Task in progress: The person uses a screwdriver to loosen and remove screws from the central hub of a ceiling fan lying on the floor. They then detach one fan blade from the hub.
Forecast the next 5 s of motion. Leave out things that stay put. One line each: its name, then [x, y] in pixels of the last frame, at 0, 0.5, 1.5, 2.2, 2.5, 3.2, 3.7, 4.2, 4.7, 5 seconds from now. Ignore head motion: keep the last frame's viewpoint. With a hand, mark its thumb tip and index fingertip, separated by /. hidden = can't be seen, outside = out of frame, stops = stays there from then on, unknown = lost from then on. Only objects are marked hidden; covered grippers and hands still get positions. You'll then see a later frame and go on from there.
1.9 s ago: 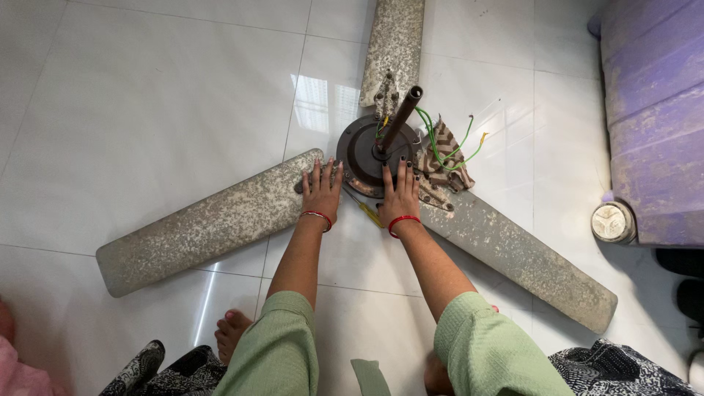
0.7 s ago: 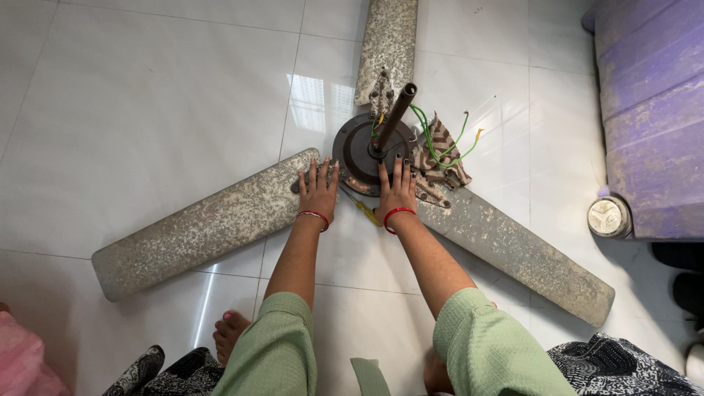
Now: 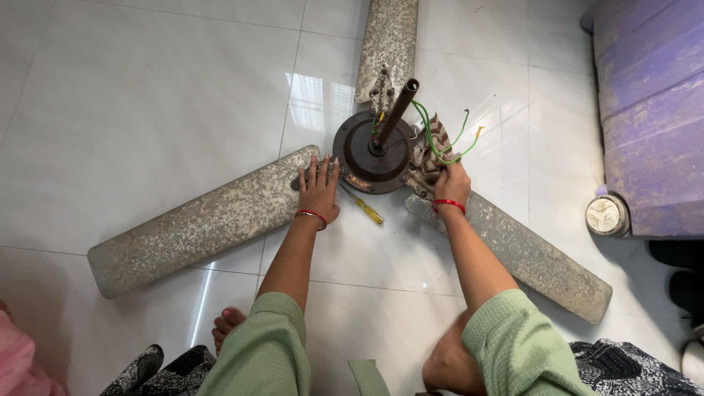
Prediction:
brown striped cloth: [430, 161] [366, 217] [343, 232] stops
yellow-handled screwdriver: [366, 209] [366, 209] [367, 204] [362, 167] [361, 166] [367, 160] [364, 159] [356, 158] [356, 162] [350, 160]
left hand: [332, 207]/[335, 163] [370, 229]/[365, 212] [323, 214]/[293, 152] [319, 218]/[290, 152] stops
right hand: [443, 170]/[441, 162] [381, 215]/[377, 204] [380, 222]/[372, 213] [372, 174]/[372, 163] [371, 173]/[371, 163] [370, 168]/[373, 160] [367, 167]/[370, 158] [356, 161]/[363, 155] [357, 165]/[363, 158] [353, 160]/[365, 165]

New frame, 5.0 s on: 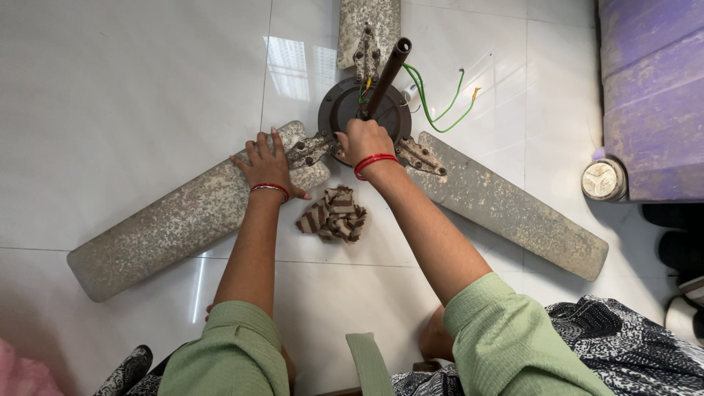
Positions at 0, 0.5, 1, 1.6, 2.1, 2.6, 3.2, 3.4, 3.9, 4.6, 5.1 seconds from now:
left hand: [310, 202]/[272, 131] [306, 201]/[272, 131] [338, 161]/[330, 106] [334, 142]/[332, 129] [332, 145]/[333, 135] [335, 139]/[331, 135] [333, 148]/[337, 134] [330, 142]/[332, 130] [339, 153]/[331, 138] [331, 147]/[329, 127] [333, 145]/[325, 139]
right hand: [340, 138]/[353, 143] [340, 134]/[339, 137] [332, 130]/[343, 124] [341, 134]/[340, 129] [338, 140]/[334, 132] [340, 138]/[335, 132] [330, 148]/[328, 135] [327, 138]/[338, 131] [341, 143]/[325, 136] [337, 146]/[327, 133] [333, 141]/[333, 135]

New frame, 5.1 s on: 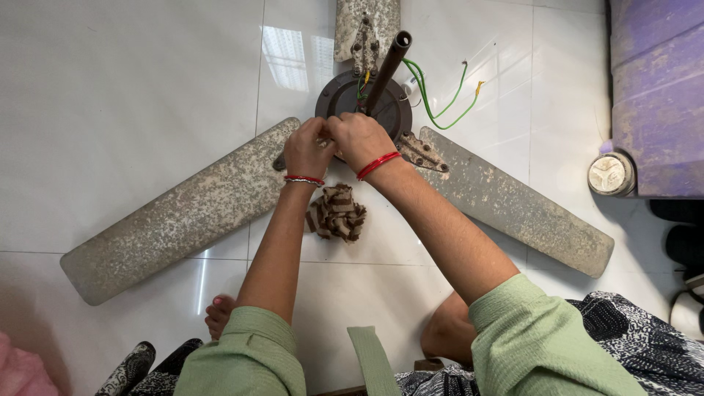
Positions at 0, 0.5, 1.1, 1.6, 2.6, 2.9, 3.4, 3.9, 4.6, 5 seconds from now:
yellow-handled screwdriver: hidden [336, 138] [335, 137] [334, 138] [332, 142] [332, 141] [331, 140] [330, 139] [323, 121] [323, 119]
left hand: [337, 140]/[329, 134] [334, 142]/[334, 123] [335, 143]/[334, 112] [334, 143]/[335, 127] [335, 144]/[336, 133] [335, 142]/[330, 128] [337, 140]/[330, 127] [332, 134]/[328, 121] [330, 126]/[324, 111] [324, 126]/[328, 114]
right hand: [338, 135]/[338, 130] [335, 140]/[336, 126] [332, 140]/[333, 125] [338, 145]/[330, 127] [339, 141]/[335, 130] [330, 140]/[335, 129] [330, 132]/[342, 125] [332, 128]/[328, 117] [332, 126]/[324, 114] [328, 125]/[322, 102]

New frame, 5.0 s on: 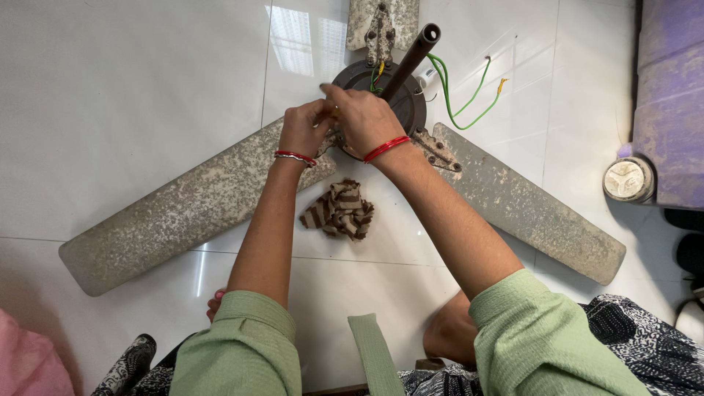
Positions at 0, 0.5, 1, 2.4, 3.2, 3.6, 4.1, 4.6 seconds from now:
left hand: [333, 119]/[338, 107] [336, 119]/[329, 111] [344, 121]/[330, 116] [334, 116]/[326, 112] [331, 187]/[320, 119] [326, 184]/[316, 128] stops
right hand: [339, 118]/[333, 95] [338, 111]/[338, 107] [340, 114]/[338, 108] [337, 115]/[332, 110] [343, 111]/[344, 110] [345, 121]/[350, 123] [347, 114]/[345, 117] [345, 118]/[348, 110]

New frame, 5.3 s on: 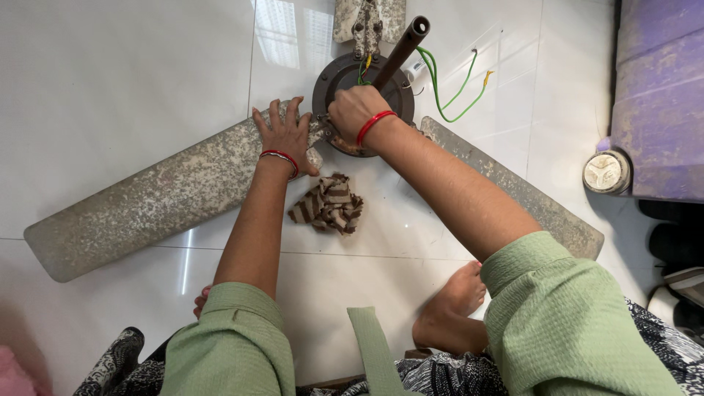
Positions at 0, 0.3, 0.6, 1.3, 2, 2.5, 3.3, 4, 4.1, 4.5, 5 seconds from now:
yellow-handled screwdriver: hidden hidden hidden hidden [331, 117] [326, 111] [317, 102] [322, 99] stops
left hand: [314, 179]/[305, 116] [315, 179]/[305, 116] [315, 180]/[305, 116] [316, 179]/[302, 121] [315, 181]/[303, 121] [316, 182]/[303, 121] [320, 115]/[318, 108] [322, 106]/[323, 95] [326, 104]/[323, 92] [329, 104]/[319, 103] [327, 112]/[329, 101]
right hand: [344, 118]/[347, 119] [336, 106]/[337, 108] [337, 114]/[345, 113] [341, 114]/[340, 109] [349, 111]/[353, 112] [332, 116]/[344, 112] [312, 107]/[313, 87] [322, 100]/[317, 98] [325, 100]/[320, 98] [318, 99]/[321, 88] [324, 101]/[330, 95]

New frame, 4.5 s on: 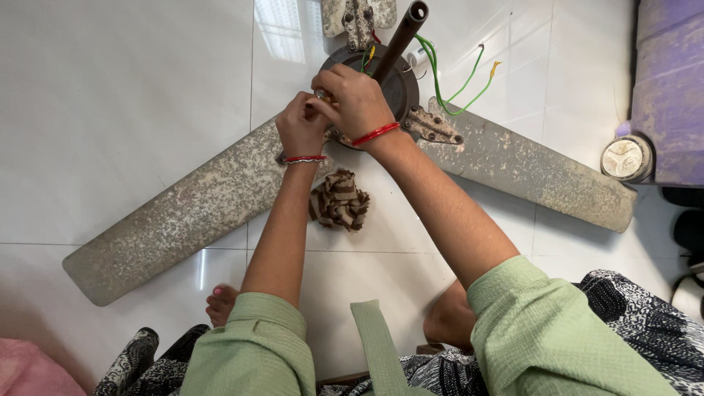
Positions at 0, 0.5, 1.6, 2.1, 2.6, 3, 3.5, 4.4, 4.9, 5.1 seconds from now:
yellow-handled screwdriver: [322, 97] [322, 101] [327, 101] hidden hidden hidden hidden [332, 100] [337, 108] [337, 107]
left hand: [328, 103]/[318, 102] [326, 111]/[327, 100] [332, 110]/[327, 104] [321, 112]/[320, 97] [319, 113]/[319, 103] [326, 114]/[314, 104] [333, 181]/[293, 98] [322, 186]/[303, 105] stops
right hand: [314, 100]/[317, 88] [321, 102]/[327, 95] [328, 90]/[331, 72] [323, 107]/[310, 89] [316, 103]/[314, 89] [318, 113]/[307, 107] [324, 113]/[314, 104] [334, 86]/[308, 81] [343, 106]/[342, 100] [341, 106]/[339, 102]

